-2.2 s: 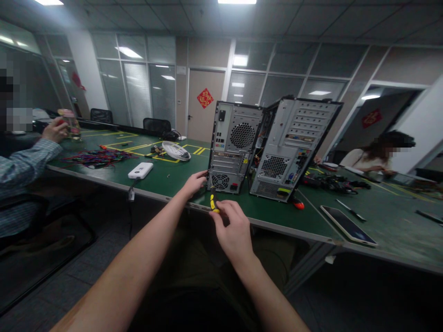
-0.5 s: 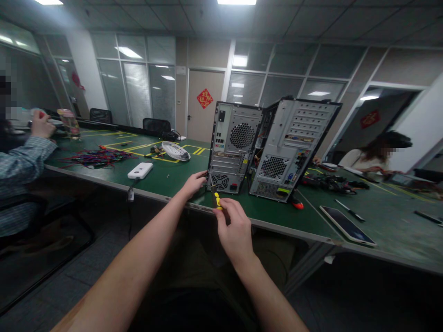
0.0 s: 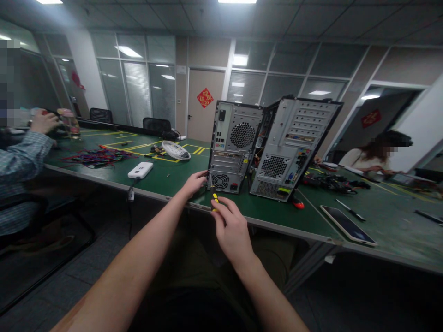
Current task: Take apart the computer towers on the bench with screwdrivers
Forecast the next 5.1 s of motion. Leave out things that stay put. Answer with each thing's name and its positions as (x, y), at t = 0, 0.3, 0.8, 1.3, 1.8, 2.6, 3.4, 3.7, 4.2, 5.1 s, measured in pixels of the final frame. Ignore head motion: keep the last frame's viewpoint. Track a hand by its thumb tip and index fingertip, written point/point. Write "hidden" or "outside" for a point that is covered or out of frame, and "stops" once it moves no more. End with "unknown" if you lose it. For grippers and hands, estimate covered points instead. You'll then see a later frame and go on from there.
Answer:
right hand: (216, 211)/(208, 201) (217, 208)/(214, 200) (217, 207)/(213, 196) (218, 211)/(211, 200) (217, 211)/(211, 200) (215, 212)/(210, 201) (213, 211)/(207, 199) (214, 208)/(209, 197) (217, 198)/(214, 191) (215, 193)/(218, 191)

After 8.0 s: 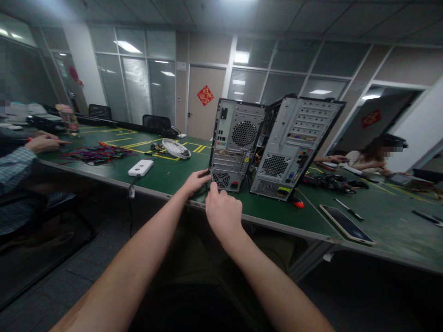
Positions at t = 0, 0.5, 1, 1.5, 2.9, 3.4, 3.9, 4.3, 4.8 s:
yellow and black screwdriver: (213, 183) (216, 189) (215, 189) (214, 192) (214, 188) (213, 185) (213, 184) (218, 195) (233, 225)
left hand: (215, 177)/(213, 170) (214, 177)/(212, 171) (214, 177)/(212, 170) (214, 177)/(212, 171) (214, 177)/(212, 171) (214, 177)/(212, 171) (215, 177)/(213, 172) (209, 178)/(210, 170) (170, 171)/(167, 171)
right hand: (212, 194)/(214, 187) (214, 191)/(218, 190) (213, 191)/(217, 188) (211, 196)/(214, 189) (211, 199)/(210, 192) (209, 196)/(209, 189) (209, 195)/(209, 190) (216, 204)/(215, 194) (233, 243)/(229, 230)

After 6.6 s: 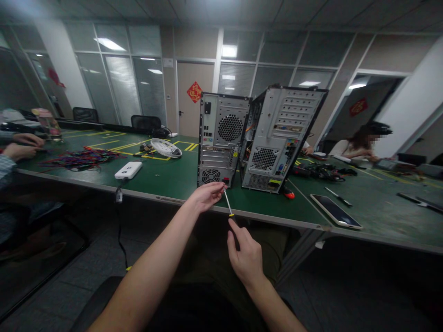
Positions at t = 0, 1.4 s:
yellow and black screwdriver: (231, 217) (235, 207)
left hand: (223, 185)/(223, 183) (233, 181)/(228, 181)
right hand: (231, 233)/(228, 220) (235, 222)/(232, 208)

